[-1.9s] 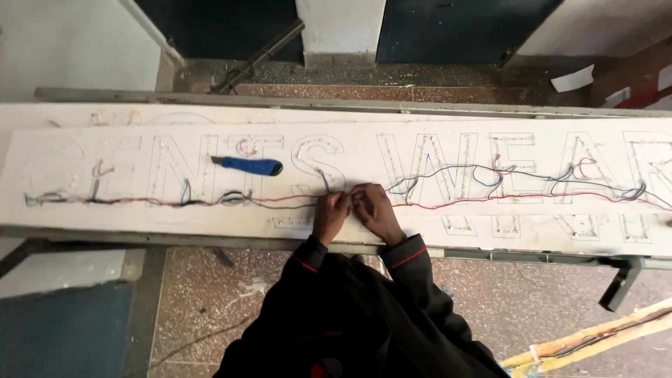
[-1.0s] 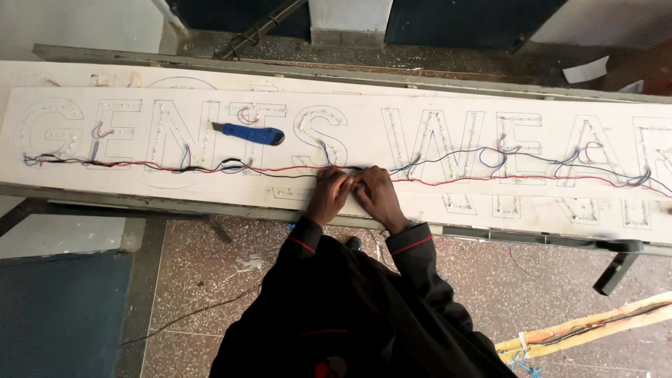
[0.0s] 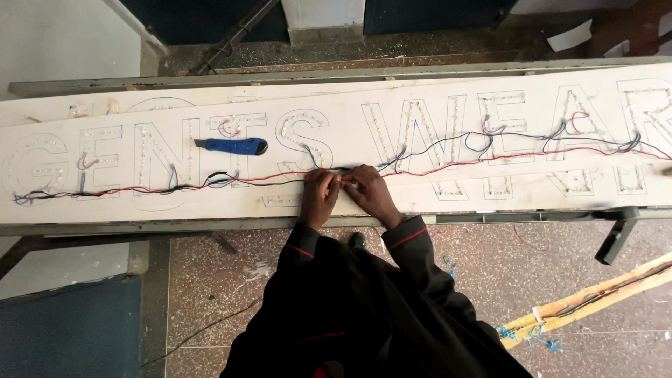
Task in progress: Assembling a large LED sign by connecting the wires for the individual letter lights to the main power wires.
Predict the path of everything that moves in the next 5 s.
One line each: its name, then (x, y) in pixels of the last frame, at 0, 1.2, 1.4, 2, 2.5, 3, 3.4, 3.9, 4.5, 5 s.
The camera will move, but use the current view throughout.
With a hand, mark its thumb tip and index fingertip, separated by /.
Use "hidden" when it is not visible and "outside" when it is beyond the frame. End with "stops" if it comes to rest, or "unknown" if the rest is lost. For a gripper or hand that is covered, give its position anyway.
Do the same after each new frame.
strip of black electrical tape: hidden hidden hidden hidden hidden hidden hidden hidden (446, 185) (399, 180)
left hand: (341, 176)/(336, 188) (357, 222)/(359, 219) (377, 224)/(379, 221) (393, 216)/(390, 213) (457, 231)/(457, 210) (477, 222)/(475, 218) (481, 224)/(477, 218) (479, 224)/(469, 219) (454, 189)/(446, 187) (397, 174)/(394, 175)
right hand: (341, 185)/(342, 181) (410, 190)/(406, 189) (403, 191)/(400, 187) (394, 186)/(395, 192) (468, 179)/(462, 186) (531, 184)/(527, 190) (493, 184)/(486, 185) (479, 174)/(478, 181) (455, 178)/(438, 171) (404, 181)/(400, 183)

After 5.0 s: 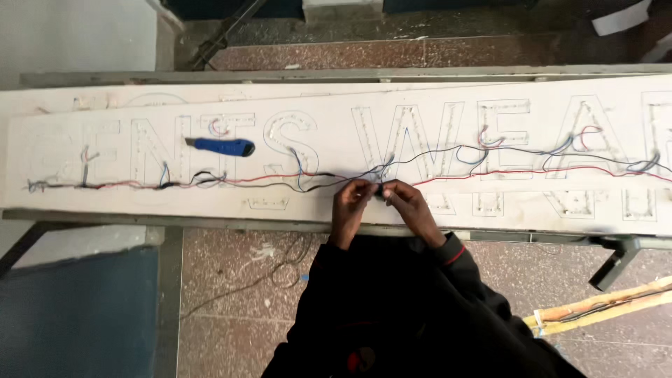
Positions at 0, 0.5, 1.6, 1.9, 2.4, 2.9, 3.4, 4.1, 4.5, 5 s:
long black wire: (374, 171) (391, 165) (377, 163) (377, 163) (381, 162) (381, 158) (370, 157) (368, 160) (372, 161) (374, 162)
strip of black electrical tape: (379, 191) (390, 174) (371, 165) (370, 166) (376, 170) (372, 173) (373, 174) (374, 152) (369, 150) (380, 164)
left hand: (376, 185)/(374, 185) (376, 173)/(389, 178) (371, 169)/(367, 155) (368, 166)/(370, 159) (370, 165)/(372, 161) (368, 163)/(370, 161) (367, 163)/(371, 162) (380, 168)/(371, 164) (376, 171)/(381, 165) (370, 163)/(377, 163)
right hand: (384, 192)/(380, 193) (385, 178)/(396, 176) (376, 168)/(381, 167) (377, 170)/(382, 169) (374, 176)/(379, 175) (370, 188)/(383, 195) (375, 172)/(375, 165) (378, 149)/(378, 147) (374, 148)/(375, 146) (390, 165)/(377, 155)

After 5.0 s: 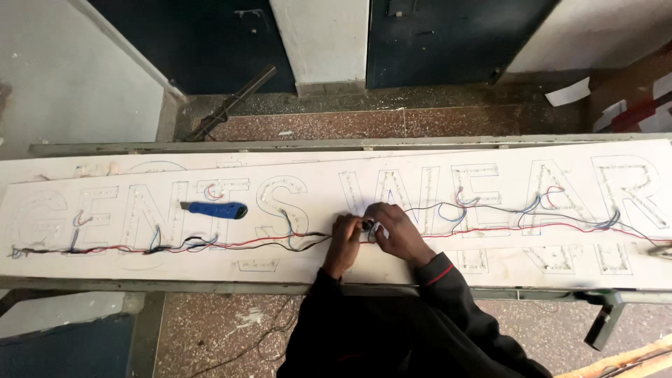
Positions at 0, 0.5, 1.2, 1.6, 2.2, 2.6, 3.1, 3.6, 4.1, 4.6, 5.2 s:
strip of black electrical tape: (369, 225) (365, 232) (369, 213) (367, 210) (367, 222) (367, 235) (367, 234) (370, 233) (372, 222) (372, 212) (371, 231)
left hand: (359, 223)/(365, 223) (358, 223)/(366, 226) (362, 226)/(363, 220) (367, 227)/(371, 220) (368, 232)/(368, 233) (365, 228)/(369, 226) (366, 230)/(373, 229) (368, 231)/(373, 231) (373, 234)/(370, 227) (370, 230)/(373, 226) (368, 229)/(371, 233)
right hand: (377, 225)/(365, 216) (371, 233)/(370, 230) (373, 211)/(371, 210) (372, 209)/(371, 210) (367, 207)/(367, 190) (374, 233)/(369, 225) (380, 223)/(379, 222) (376, 231)/(376, 231) (371, 216)/(371, 215) (371, 214)/(374, 211) (380, 236)/(365, 222)

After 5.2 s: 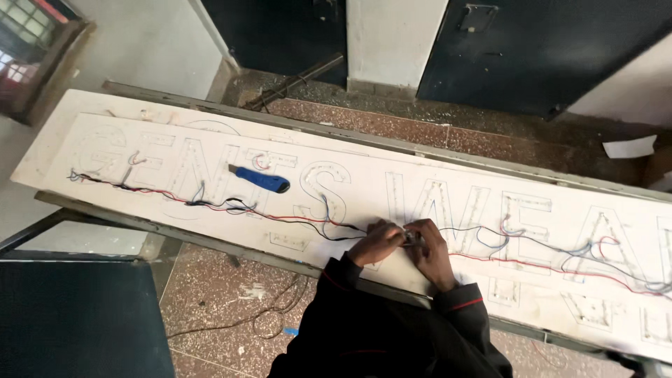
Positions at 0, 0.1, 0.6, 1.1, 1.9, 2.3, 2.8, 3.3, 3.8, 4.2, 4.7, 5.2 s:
strip of black electrical tape: (407, 238) (406, 243) (405, 238) (408, 224) (413, 225) (404, 238) (403, 233) (412, 228) (418, 222) (417, 225) (411, 233) (407, 233)
left hand: (404, 236)/(405, 241) (405, 237)/(407, 243) (403, 231)/(398, 243) (409, 234)/(407, 226) (410, 234)/(411, 232) (403, 232)/(405, 233) (403, 229)/(407, 231) (403, 228)/(406, 233) (410, 237)/(412, 221) (410, 232)/(417, 229) (406, 230)/(410, 228) (407, 227)/(418, 218)
right hand: (416, 245)/(404, 228) (419, 244)/(411, 234) (413, 230)/(415, 231) (410, 221)/(413, 224) (415, 220)/(421, 211) (411, 236)/(410, 231) (402, 239)/(406, 237) (413, 228)/(417, 235) (417, 223)/(422, 230) (418, 223)/(425, 223) (417, 235)/(419, 228) (409, 237)/(412, 229)

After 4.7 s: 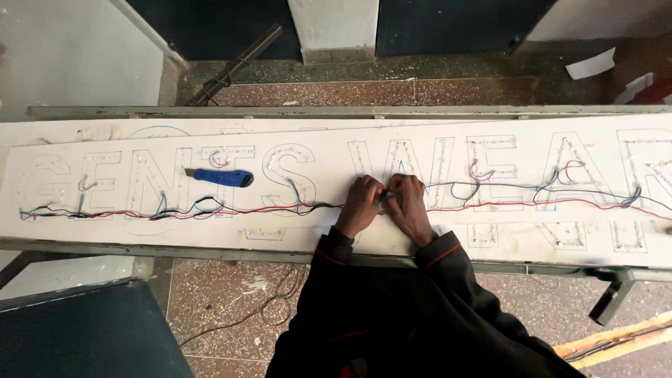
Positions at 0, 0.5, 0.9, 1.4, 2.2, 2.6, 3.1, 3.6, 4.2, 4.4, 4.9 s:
left hand: (379, 193)/(383, 191) (378, 191)/(388, 179) (379, 193)/(390, 190) (381, 196)/(382, 186) (377, 192)/(383, 190) (376, 191)/(379, 196) (372, 191)/(374, 201) (380, 196)/(375, 200) (378, 194)/(379, 194) (363, 200)/(376, 187) (373, 206)/(375, 185)
right hand: (390, 196)/(391, 189) (383, 200)/(384, 192) (383, 199)/(384, 196) (386, 191)/(391, 195) (390, 188)/(386, 186) (384, 198)/(383, 194) (379, 200)/(378, 196) (381, 198)/(382, 195) (385, 195)/(386, 195) (420, 190)/(417, 186) (407, 222)/(406, 209)

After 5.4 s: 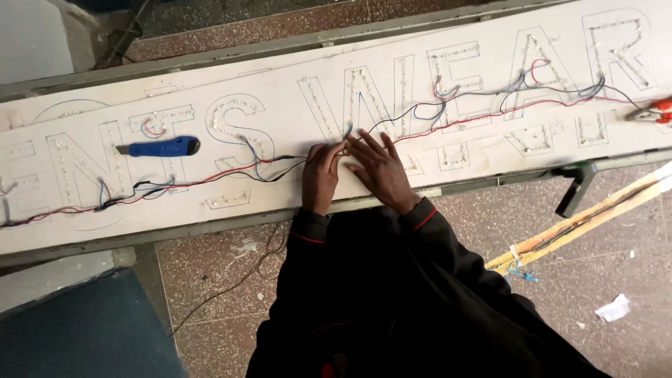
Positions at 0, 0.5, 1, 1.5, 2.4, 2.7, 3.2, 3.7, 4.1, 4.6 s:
strip of black electrical tape: hidden hidden hidden (456, 187) (456, 187) (470, 184) (474, 184) (479, 182) (479, 182) (421, 196)
left hand: (340, 155)/(344, 143) (339, 167)/(338, 157) (464, 184)/(467, 177) (467, 179)/(467, 173) (451, 193)/(447, 189) (490, 192)/(481, 186) (504, 186)/(497, 179) (496, 188)/(492, 186) (494, 189)/(490, 187) (449, 207)/(449, 200)
right hand: (345, 167)/(344, 145) (382, 172)/(376, 158) (480, 168)/(476, 167) (523, 175)/(517, 172) (511, 164)/(501, 158) (517, 159)/(503, 155) (525, 161)/(511, 159) (525, 162)/(511, 165) (521, 162)/(509, 161) (453, 200)/(439, 189)

